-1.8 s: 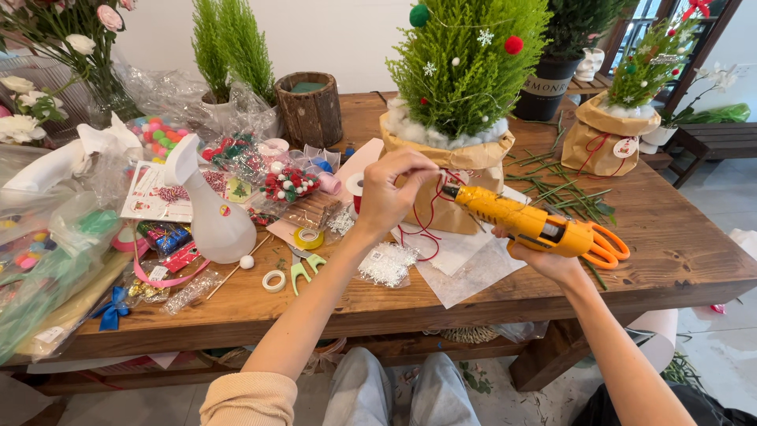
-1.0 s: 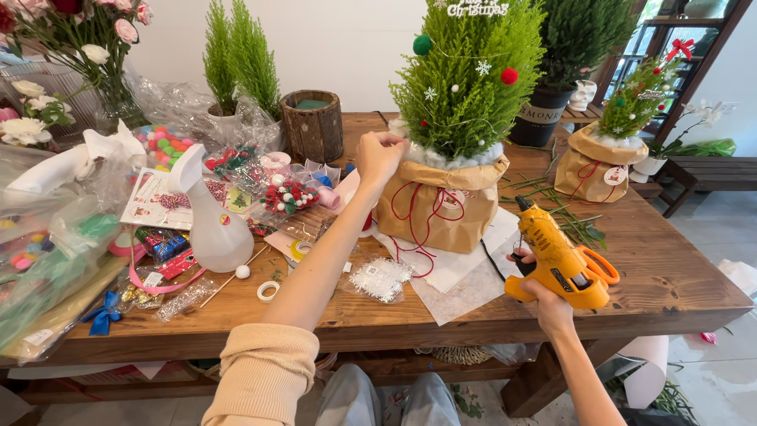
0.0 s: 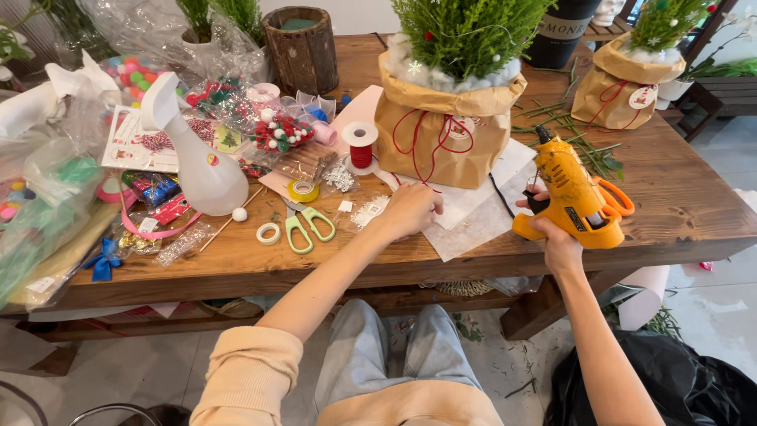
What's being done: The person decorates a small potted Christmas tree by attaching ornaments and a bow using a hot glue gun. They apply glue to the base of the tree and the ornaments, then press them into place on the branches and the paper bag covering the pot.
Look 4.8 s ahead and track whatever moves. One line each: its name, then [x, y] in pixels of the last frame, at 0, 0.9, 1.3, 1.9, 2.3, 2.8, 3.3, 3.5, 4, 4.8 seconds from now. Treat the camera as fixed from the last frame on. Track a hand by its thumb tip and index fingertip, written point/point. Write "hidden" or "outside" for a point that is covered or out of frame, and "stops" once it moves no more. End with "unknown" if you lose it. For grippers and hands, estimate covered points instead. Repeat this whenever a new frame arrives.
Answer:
yellow hot glue gun: [571, 192] [575, 199] [564, 192] [544, 187] [540, 189] [538, 194] [619, 188] [619, 186] [619, 190] [608, 199]
small white snowflake ornament: hidden [448, 215] [453, 174] [467, 147] [467, 149] [472, 130] [510, 73] [506, 77] [497, 77] [486, 78]
left hand: [431, 216]/[438, 213] [450, 214]/[454, 211] [449, 179]/[448, 173] [462, 139]/[456, 151] [466, 136]/[460, 151] [471, 124]/[464, 136] [507, 82]/[501, 81] [501, 82]/[495, 82] [490, 80]/[483, 83] [350, 154]/[354, 161]
right hand: [525, 223]/[530, 202] [507, 206]/[528, 199] [513, 207]/[522, 199] [501, 207]/[510, 203] [494, 205]/[508, 200] [510, 216]/[508, 207] [557, 190]/[577, 186] [557, 191]/[577, 182] [564, 204]/[582, 183] [567, 206]/[580, 188]

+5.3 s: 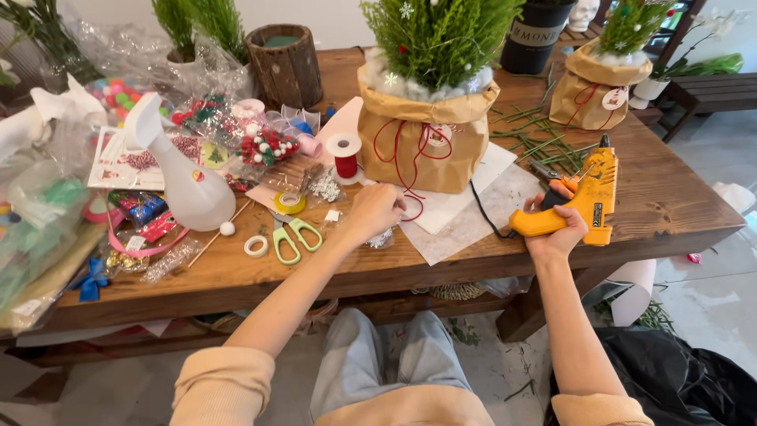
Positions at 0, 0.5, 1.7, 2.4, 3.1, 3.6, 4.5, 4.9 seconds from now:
yellow hot glue gun: [593, 199] [590, 201] [534, 124] [500, 150] [618, 188] [563, 194] [539, 205] [532, 223]
decorated Christmas tree in paper bag: [431, 85] [431, 85] [432, 44] [418, 38] [419, 78] stops
left hand: [403, 210]/[406, 211] [431, 202]/[436, 199] [377, 148]/[377, 133] [367, 113]/[376, 117] [372, 196]/[377, 194] [392, 195]/[391, 189] [387, 200]/[389, 195] [388, 207]/[386, 203]
right hand: [558, 207]/[566, 189] [554, 210]/[563, 192] [517, 140]/[511, 116] [477, 159]/[471, 137] [561, 201]/[576, 183] [510, 215]/[521, 193] [493, 231]/[497, 205] [483, 244]/[494, 218]

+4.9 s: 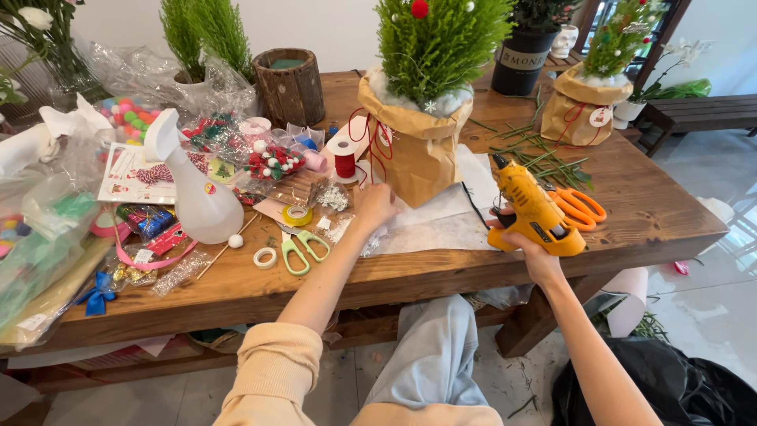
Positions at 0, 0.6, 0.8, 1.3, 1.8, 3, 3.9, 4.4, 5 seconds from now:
yellow hot glue gun: [532, 211] [525, 198] [524, 177] [508, 184] [516, 179] [498, 178] [571, 182] stops
small white snowflake ornament: hidden hidden hidden hidden [396, 170] [418, 144] [459, 34] [448, 27] [445, 23]
left hand: [397, 207]/[394, 204] [390, 198]/[389, 198] [384, 187]/[382, 187] [402, 199]/[399, 195] [397, 170]/[395, 166] [414, 140]/[414, 149] [455, 32]/[450, 35] [443, 27]/[440, 29] [440, 23]/[437, 26]
right hand: [489, 232]/[498, 208] [487, 224]/[489, 202] [488, 210]/[490, 190] [474, 210]/[477, 193] [480, 204]/[485, 193] [475, 203]/[480, 199] [538, 199]/[540, 192] stops

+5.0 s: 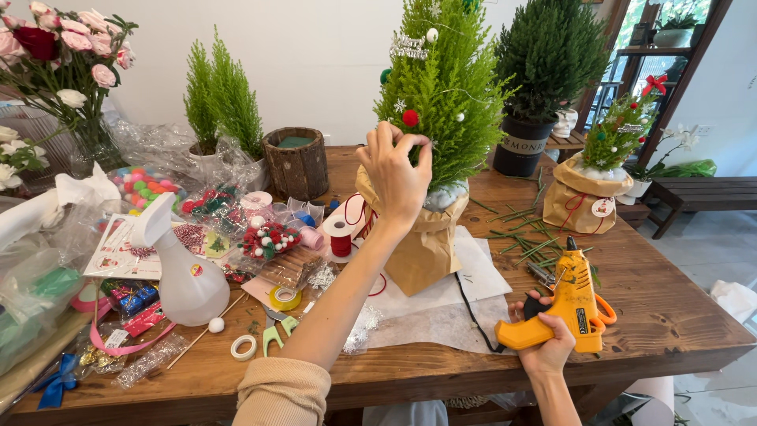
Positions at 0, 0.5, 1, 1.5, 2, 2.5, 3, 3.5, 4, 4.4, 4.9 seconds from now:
yellow hot glue gun: [574, 302] [573, 302] [571, 302] [572, 303] [573, 304] [572, 303] [579, 308] [594, 293] [575, 270] [540, 230] [532, 216]
small white snowflake ornament: [433, 144] [435, 150] [438, 151] [441, 152] [442, 151] [442, 149] [428, 159] stops
left hand: [429, 142]/[425, 145] [405, 146]/[399, 148] [428, 166]/[436, 151] [433, 171]/[441, 156] [435, 168]/[446, 153] [436, 166]/[446, 151] [440, 171]/[447, 162] [511, 308]/[513, 308] [497, 401]/[497, 395] [366, 249]/[361, 244] [355, 269]/[357, 261]
right hand: [541, 315]/[546, 306] [540, 315]/[544, 306] [540, 316]/[544, 306] [540, 317]/[544, 307] [540, 317]/[543, 307] [540, 317]/[543, 308] [543, 323]/[546, 312] [555, 317]/[558, 300] [549, 294]/[548, 271] [528, 240]/[528, 217] [518, 232]/[518, 217]

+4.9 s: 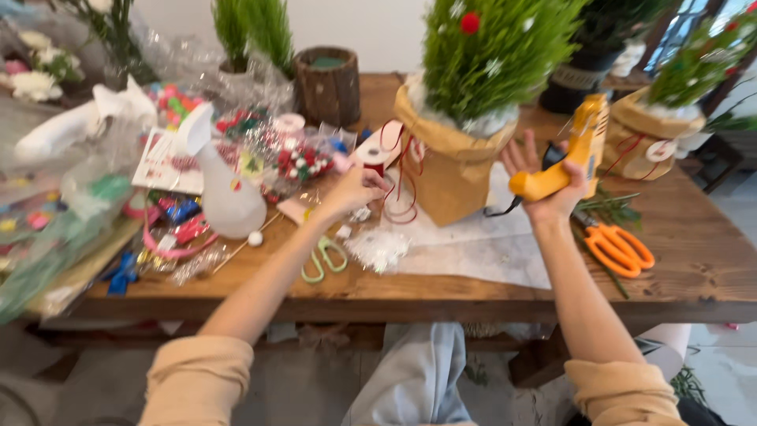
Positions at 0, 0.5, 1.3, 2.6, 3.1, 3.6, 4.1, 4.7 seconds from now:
yellow hot glue gun: [582, 148] [568, 151] [564, 170] [560, 204] [559, 207] [625, 225] [626, 240] [628, 241]
small white snowflake ornament: hidden hidden hidden [463, 174] [462, 171] outside outside outside
left hand: [385, 195]/[387, 188] [331, 223]/[340, 229] [347, 228]/[348, 226] [456, 165]/[460, 178] [455, 165]/[459, 175] outside outside outside
right hand: [563, 165]/[566, 150] [555, 163]/[558, 149] [541, 190]/[545, 177] [527, 236]/[526, 234] [523, 239]/[523, 237] [569, 244]/[569, 233] [578, 253]/[580, 241] [579, 254]/[582, 243]

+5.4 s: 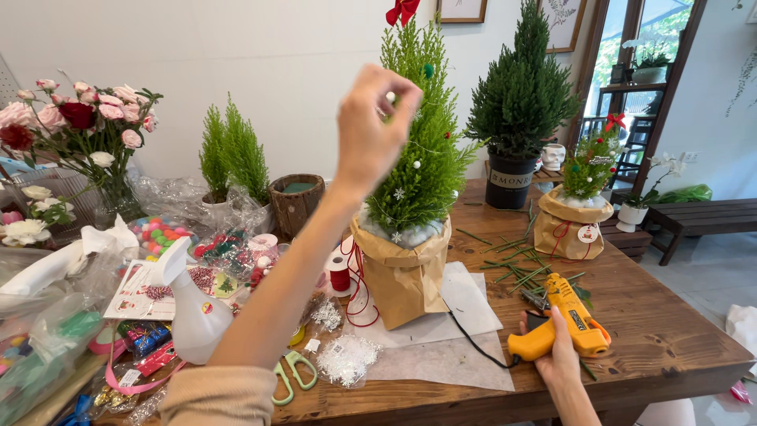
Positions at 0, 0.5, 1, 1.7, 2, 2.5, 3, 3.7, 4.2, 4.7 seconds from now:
yellow hot glue gun: [570, 319] [567, 326] [540, 352] stops
left hand: [424, 97]/[424, 98] [499, 334]/[477, 349] [479, 391]/[470, 416] [418, 200]/[469, 217] outside [423, 346]/[445, 343] [408, 303]/[372, 273] [403, 270]/[380, 238] [535, 279]/[530, 294] [443, 231]/[449, 266]
right hand: [554, 307]/[549, 312] [551, 316]/[547, 316] [532, 267]/[529, 270] [403, 377]/[426, 425] [484, 277]/[457, 278] [462, 407]/[428, 416] [466, 229]/[474, 214] [557, 208]/[555, 214] [612, 219]/[611, 244] [513, 243]/[480, 268]

